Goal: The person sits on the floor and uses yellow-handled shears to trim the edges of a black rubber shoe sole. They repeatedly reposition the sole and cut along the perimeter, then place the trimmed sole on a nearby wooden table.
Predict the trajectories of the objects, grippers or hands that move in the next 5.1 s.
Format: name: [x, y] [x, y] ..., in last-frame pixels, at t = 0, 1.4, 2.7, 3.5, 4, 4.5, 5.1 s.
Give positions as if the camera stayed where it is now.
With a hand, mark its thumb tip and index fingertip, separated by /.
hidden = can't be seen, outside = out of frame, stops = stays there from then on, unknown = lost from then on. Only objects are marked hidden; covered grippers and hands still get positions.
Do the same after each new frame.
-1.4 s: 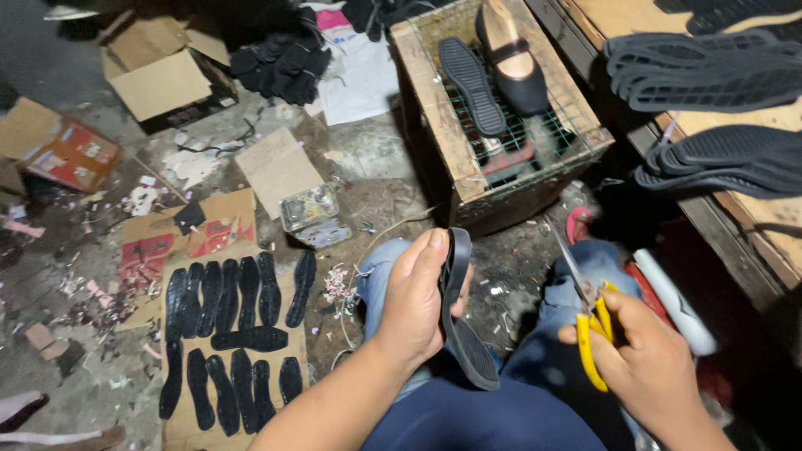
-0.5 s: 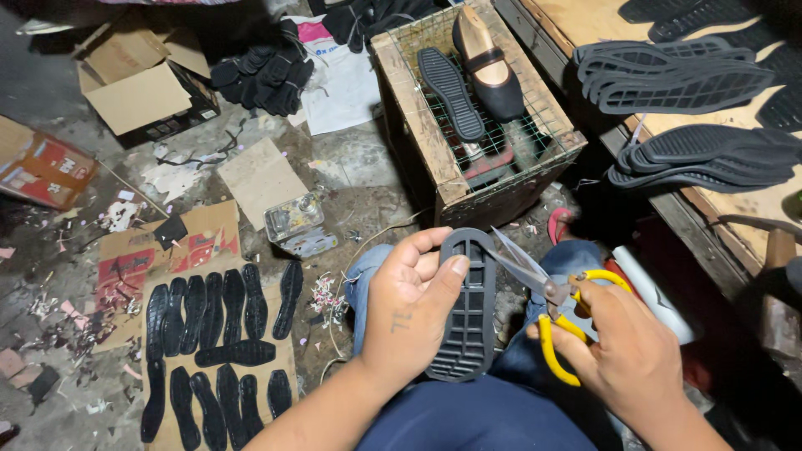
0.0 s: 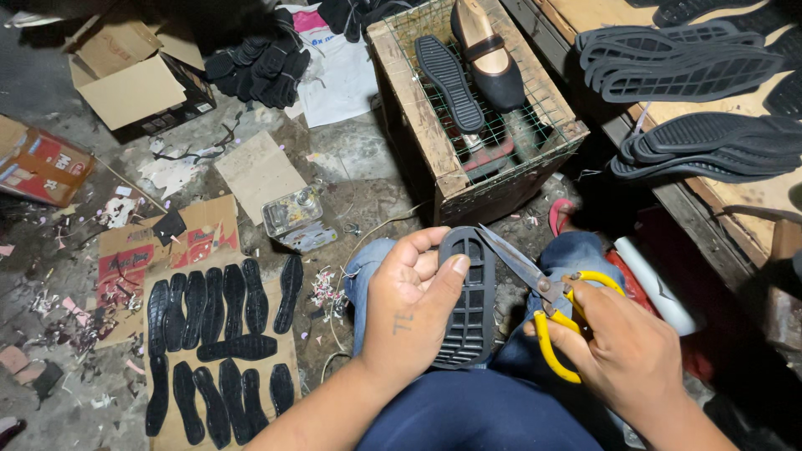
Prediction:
yellow-handled shears: [551, 294] [602, 273] [559, 316] [554, 324] [591, 326] [640, 301] [617, 300]
black rubber shoe sole: [467, 298] [512, 289] [419, 259] [426, 265] [466, 274] [490, 284] [485, 293]
left hand: [458, 265]/[453, 234] [510, 361]/[512, 355] [441, 300]/[458, 258] [444, 304]/[464, 264] [406, 248]/[409, 218] [383, 222]/[390, 229] [377, 213]/[387, 228]
right hand: [542, 327]/[569, 287] [553, 300]/[558, 275] [546, 364]/[570, 300] [545, 364]/[565, 321] [558, 346]/[577, 305] [584, 320]/[610, 294] [577, 318]/[595, 294]

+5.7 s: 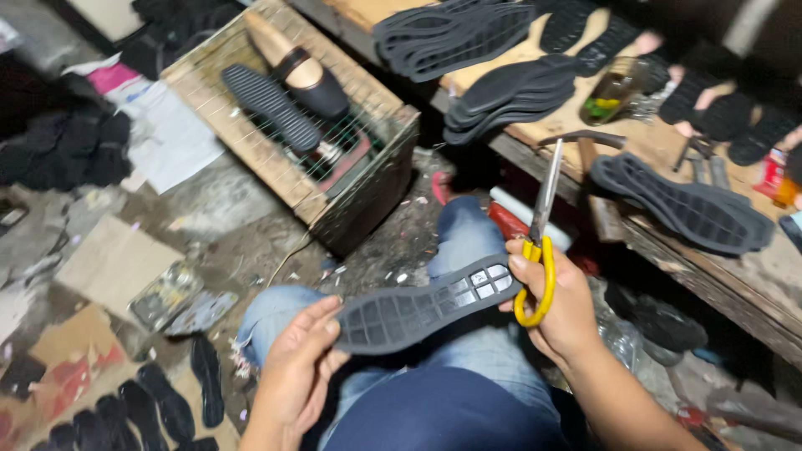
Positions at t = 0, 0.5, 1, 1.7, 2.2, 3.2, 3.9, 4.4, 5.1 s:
yellow-handled shears: [535, 242] [458, 278] [426, 248] [426, 242] [457, 266] [455, 267] [466, 264] [445, 287] [446, 293]
black rubber shoe sole: [426, 309] [414, 264] [712, 233] [657, 178] stops
black rubber shoe sole: [514, 84] [514, 84] [514, 84] [514, 84] [514, 84] [491, 70] [327, 264] [308, 299] [316, 301]
left hand: [330, 327]/[340, 303] [373, 280]/[383, 243] [675, 214]/[687, 199] [664, 208]/[666, 203] unknown
right hand: [517, 261]/[510, 248] [439, 289]/[449, 261] [528, 251]/[532, 227] [440, 277]/[450, 260] [448, 274]/[463, 251] [446, 274]/[458, 250] [458, 309]/[461, 257] [461, 321]/[454, 282] [465, 326]/[451, 286]

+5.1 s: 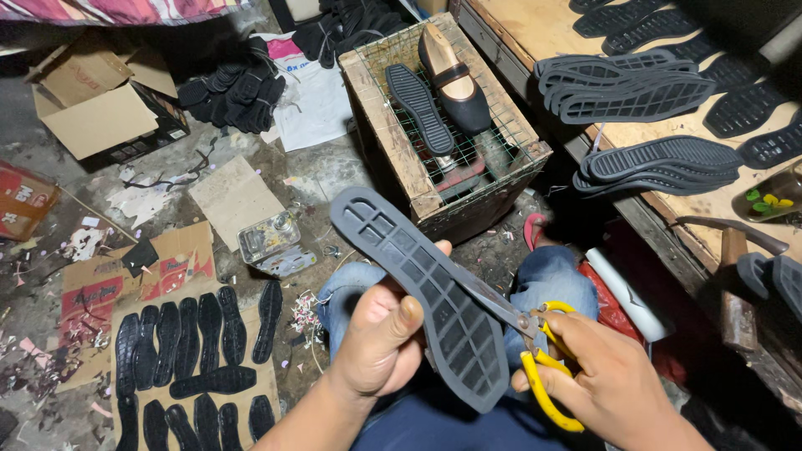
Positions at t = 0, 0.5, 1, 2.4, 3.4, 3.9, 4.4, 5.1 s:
yellow-handled shears: [530, 327] [531, 331] [525, 322] [520, 338] [513, 332] [524, 316] [525, 319] [527, 322]
black rubber shoe sole: [426, 286] [432, 293] [445, 296] [445, 324] [433, 297] [458, 310] [456, 306] [452, 299]
left hand: [407, 301]/[443, 252] [414, 307]/[432, 241] [439, 320]/[444, 249] [405, 272]/[446, 263] [398, 238]/[413, 237] [410, 255]/[430, 248] [407, 258]/[427, 250] [411, 264]/[425, 247]
right hand: [539, 366]/[538, 323] [538, 368]/[536, 328] [533, 361]/[530, 315] [513, 380]/[519, 334] [495, 384]/[513, 332] [516, 358]/[537, 306] [526, 357]/[543, 306] [527, 358]/[542, 312]

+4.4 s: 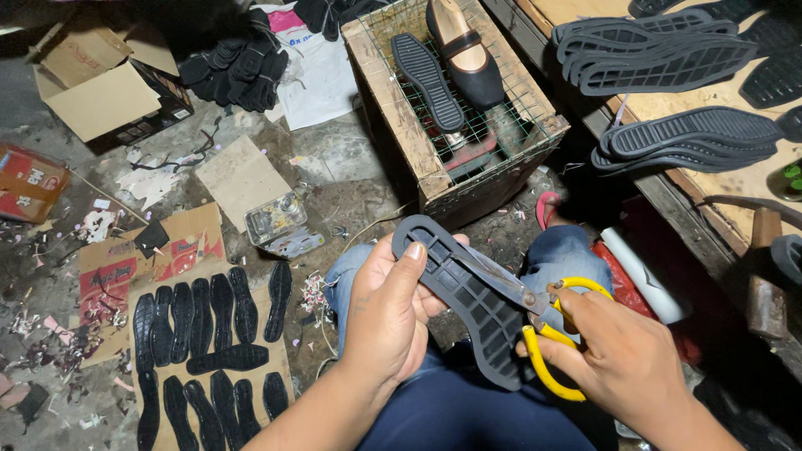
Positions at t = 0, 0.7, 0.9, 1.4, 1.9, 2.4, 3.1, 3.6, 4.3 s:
yellow-handled shears: [538, 306] [539, 310] [534, 305] [534, 303] [536, 304] [542, 305] [549, 304] [551, 278] [572, 281]
black rubber shoe sole: [466, 296] [462, 289] [465, 289] [471, 293] [471, 294] [479, 297] [480, 304] [481, 308] [438, 318]
left hand: [415, 244]/[436, 235] [418, 250]/[433, 232] [425, 256]/[437, 236] [434, 264]/[444, 246] [435, 263]/[445, 243] [410, 266]/[444, 224] [420, 257]/[460, 224] [435, 240]/[482, 220] [427, 222]/[483, 220]
right hand: [538, 345]/[557, 293] [539, 346]/[556, 299] [534, 344]/[554, 292] [534, 346]/[554, 293] [535, 344]/[558, 299] [544, 344]/[554, 299] [547, 337]/[565, 307] [543, 317]/[570, 272] [569, 328]/[600, 285]

